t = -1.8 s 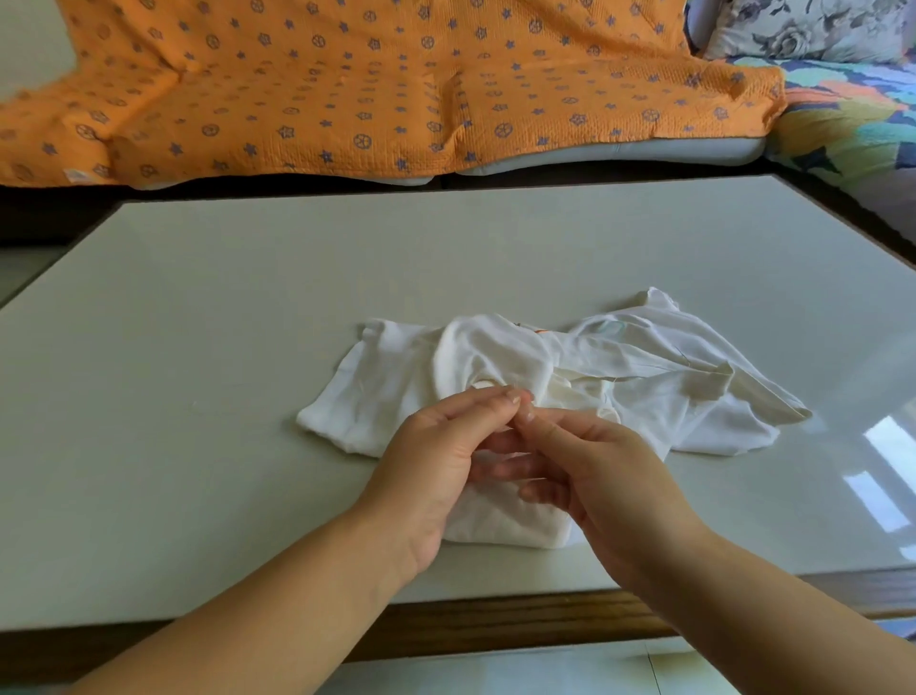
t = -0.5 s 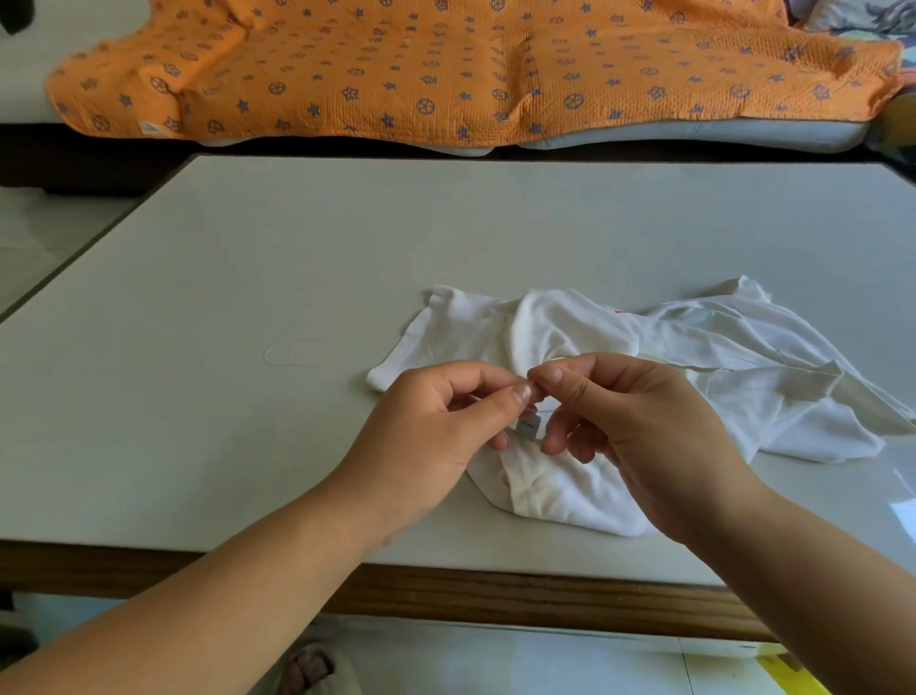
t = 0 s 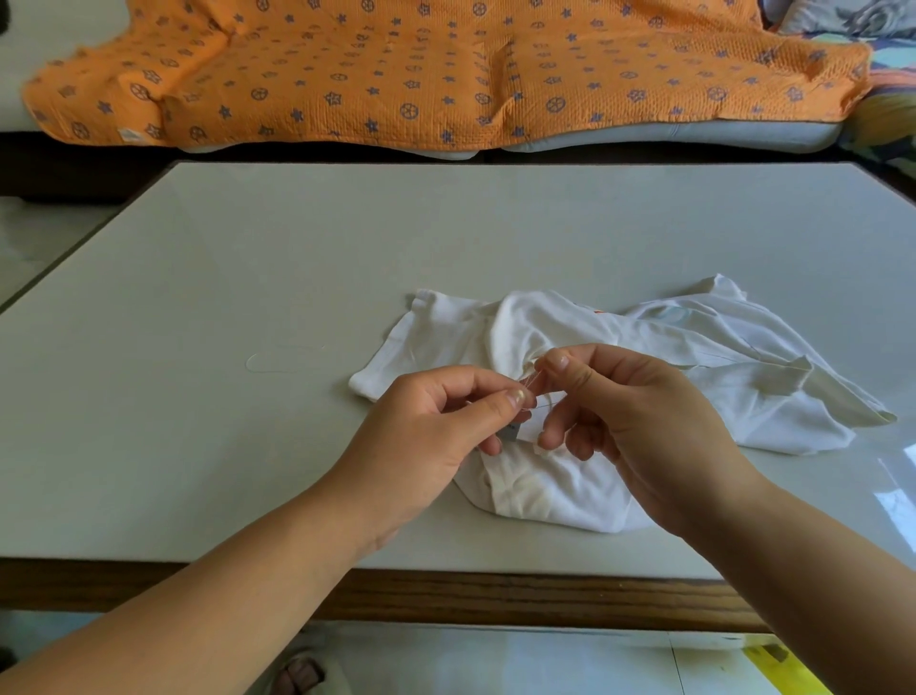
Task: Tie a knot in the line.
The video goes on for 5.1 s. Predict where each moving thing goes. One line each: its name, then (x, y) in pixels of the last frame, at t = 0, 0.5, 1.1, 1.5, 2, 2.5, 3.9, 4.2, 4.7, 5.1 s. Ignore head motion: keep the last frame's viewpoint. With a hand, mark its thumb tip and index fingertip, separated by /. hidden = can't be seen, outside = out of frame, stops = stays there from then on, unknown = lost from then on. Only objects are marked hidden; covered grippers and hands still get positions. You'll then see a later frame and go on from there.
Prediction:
thin white thread: (530, 377) (546, 385) (571, 377) (578, 373) (578, 397) (590, 402) (624, 347) (627, 347) (608, 341) (612, 334)
left hand: (514, 396)/(536, 403) (528, 391)/(553, 388) (563, 391)/(581, 392) (568, 388)/(586, 393) (587, 402)/(589, 410) (587, 418)/(597, 425) (637, 366)/(634, 348) (625, 362)/(651, 366) (608, 354)/(615, 356) (610, 349)/(623, 353)
right hand: (549, 360)/(529, 381) (597, 356)/(567, 367) (585, 362)/(571, 381) (596, 359)/(589, 378) (585, 373)/(588, 392) (594, 361)/(602, 375) (624, 346)/(639, 364) (634, 343)/(647, 357) (666, 323)/(619, 323) (635, 371)/(598, 339)

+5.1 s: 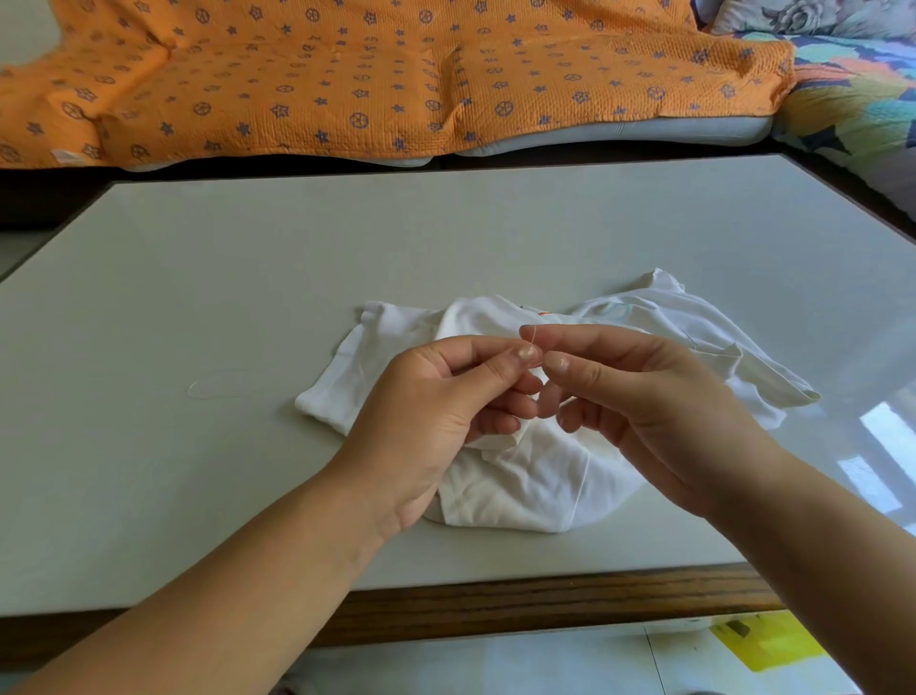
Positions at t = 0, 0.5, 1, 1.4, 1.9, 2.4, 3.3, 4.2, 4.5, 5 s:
thin white thread: (534, 340) (543, 351) (550, 370) (535, 345) (531, 352) (531, 361) (530, 351) (537, 366) (541, 383) (538, 383)
left hand: (530, 355)/(548, 357) (539, 364)/(555, 365) (517, 345)/(532, 351) (522, 350)/(542, 352) (528, 362)/(540, 363) (534, 373)/(545, 376) (521, 359)/(539, 358) (528, 374)/(544, 376) (543, 383)/(547, 391) (534, 381)/(542, 388)
right hand: (551, 376)/(521, 346) (561, 346)/(538, 356) (539, 408)/(508, 386) (550, 361)/(530, 353) (541, 357)/(538, 345) (558, 330)/(532, 340) (552, 363)/(530, 356) (544, 374)/(540, 375) (545, 385)/(543, 386) (552, 375)/(538, 374)

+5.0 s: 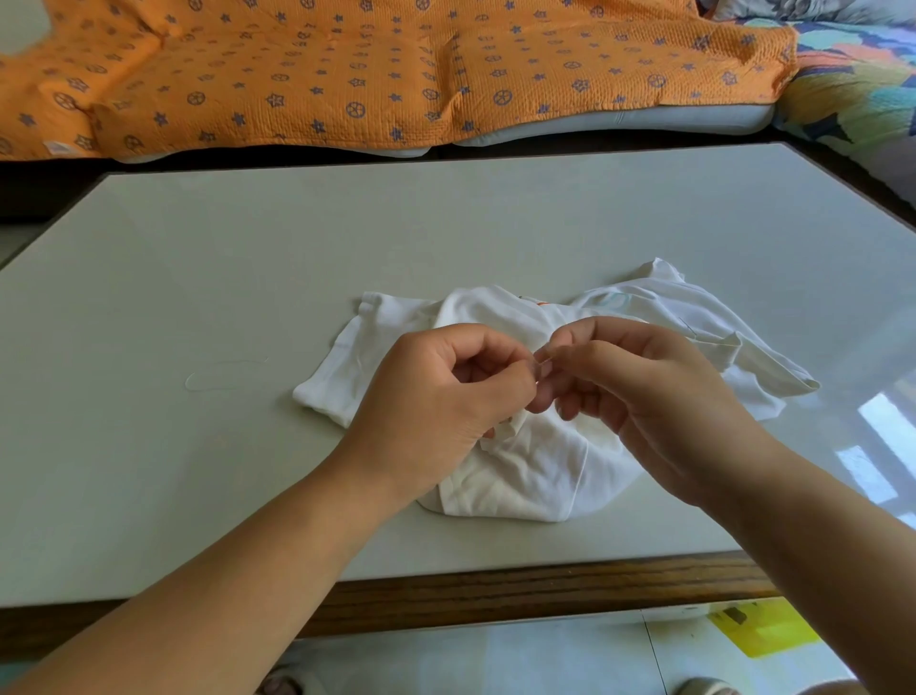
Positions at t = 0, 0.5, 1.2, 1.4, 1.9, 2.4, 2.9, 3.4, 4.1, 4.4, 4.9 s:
thin white thread: (538, 371) (536, 358) (538, 342) (540, 339) (530, 345) (536, 349) (532, 344) (541, 344) (524, 337) (526, 335) (539, 339)
left hand: (534, 369)/(542, 376) (527, 362)/(538, 367) (515, 345)/(531, 353) (513, 342)/(531, 349) (516, 349)/(533, 353) (517, 353)/(534, 356) (513, 346)/(532, 350) (511, 343)/(530, 351) (506, 334)/(518, 340) stops
right hand: (552, 363)/(538, 363) (553, 346)/(535, 351) (564, 335)/(547, 355) (560, 339)/(545, 360) (590, 318)/(542, 338) (563, 344)/(541, 355) (583, 314)/(552, 342) (542, 379)/(531, 327) (548, 351)/(528, 352) (549, 359)/(529, 349) (537, 363)/(529, 322)

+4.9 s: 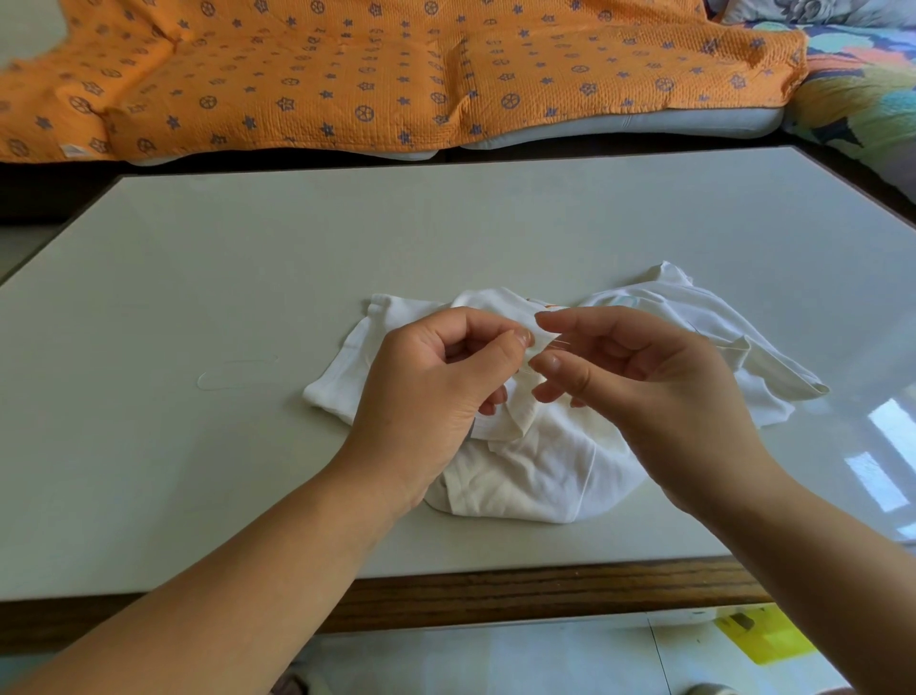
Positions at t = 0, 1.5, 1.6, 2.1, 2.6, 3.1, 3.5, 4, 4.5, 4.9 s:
thin white thread: (548, 341) (525, 301) (525, 300) (517, 312) (572, 310) (540, 323) (532, 326) (533, 327) (528, 354) (520, 356)
sewing needle: hidden (439, 307) (431, 310) (371, 326) (356, 346) (336, 373) stops
left hand: (517, 339)/(528, 347) (426, 317)/(440, 325) (413, 314)/(424, 323) (363, 319)/(364, 333) (467, 334)/(457, 263) (518, 329)/(540, 341) (519, 323)/(541, 324) (519, 333)/(548, 321) (529, 355)/(537, 341) (531, 361)/(543, 355)
right hand: (546, 365)/(538, 325) (636, 284)/(639, 304) (650, 284)/(654, 304) (682, 291)/(686, 311) (581, 308)/(587, 319) (552, 315)/(552, 328) (541, 321)/(543, 342) (545, 317)/(553, 357) (529, 338)/(551, 379) (529, 341)/(550, 383)

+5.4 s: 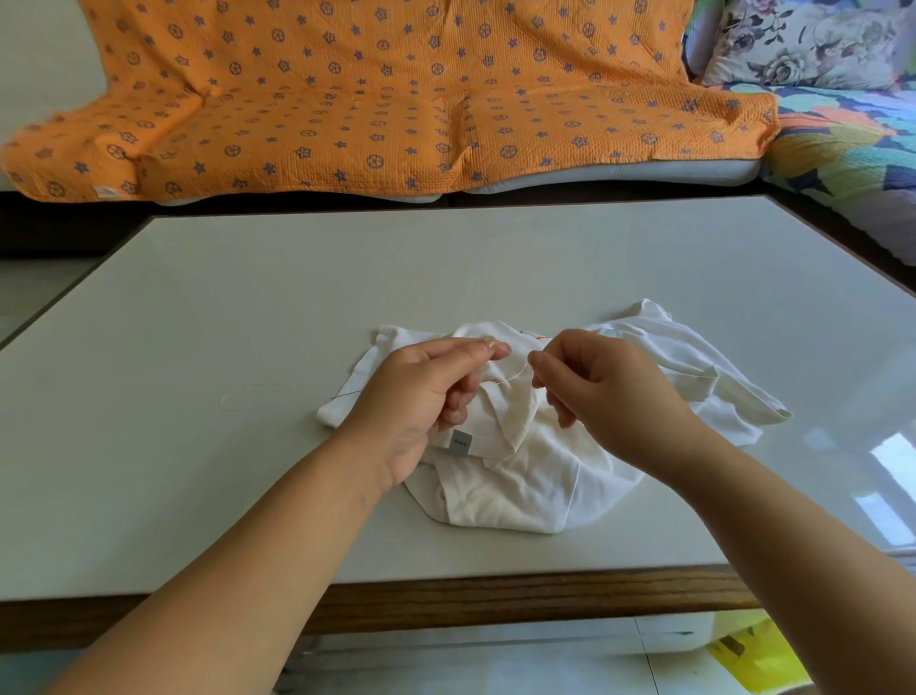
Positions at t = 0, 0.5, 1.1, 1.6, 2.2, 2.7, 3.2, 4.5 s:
thin white thread: (515, 363) (515, 356) (510, 367) (513, 371) (515, 379) (520, 404) (519, 407) (516, 375)
left hand: (489, 352)/(507, 368) (503, 359)/(523, 350) (507, 377)/(522, 376) (510, 371)/(522, 379) (509, 371)/(521, 381) (522, 404)/(525, 420) (518, 400)/(523, 416) (505, 372)/(512, 373)
right hand: (536, 352)/(545, 389) (521, 358)/(538, 393) (536, 355)/(506, 360) (521, 376)/(515, 381) (526, 377)/(530, 383) (525, 400)/(535, 405) (527, 405)/(538, 408) (520, 383)/(523, 379)

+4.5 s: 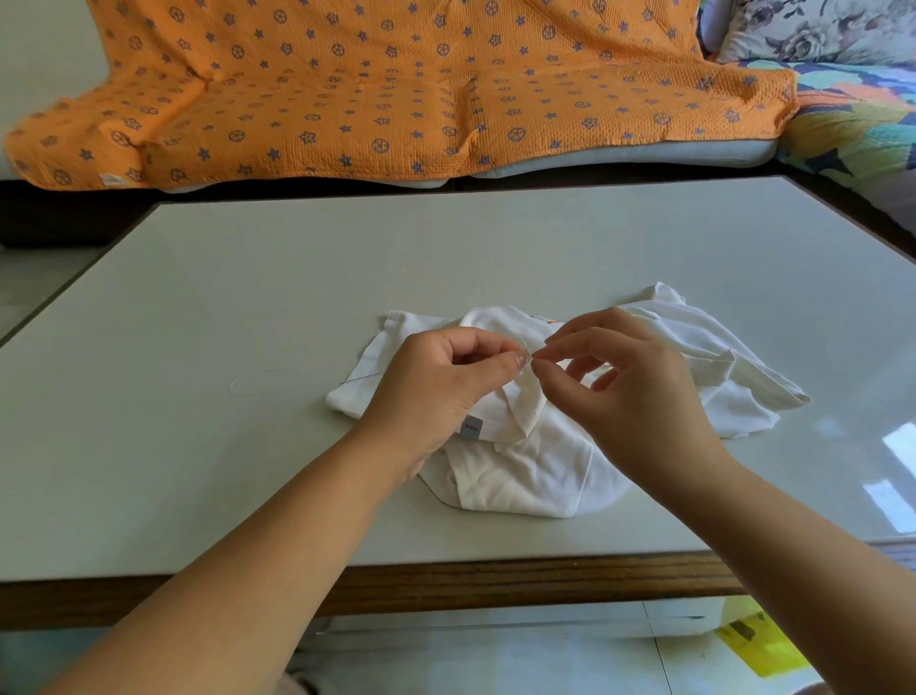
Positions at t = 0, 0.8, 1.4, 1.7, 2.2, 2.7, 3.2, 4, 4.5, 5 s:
left hand: (517, 356)/(524, 357) (521, 354)/(530, 354) (520, 353)/(527, 352) (515, 361)/(524, 362) (518, 355)/(527, 362) (526, 353)/(532, 361) (535, 352)/(543, 364) (536, 366)/(546, 377) (521, 346)/(541, 347) (537, 368)/(546, 372)
right hand: (533, 367)/(536, 363) (542, 357)/(545, 362) (542, 361)/(541, 361) (539, 363)/(538, 363) (538, 361)/(539, 361) (547, 354)/(541, 347) (550, 362)/(535, 334) (546, 363)/(538, 368) (549, 367)/(545, 375) (553, 358)/(531, 345)

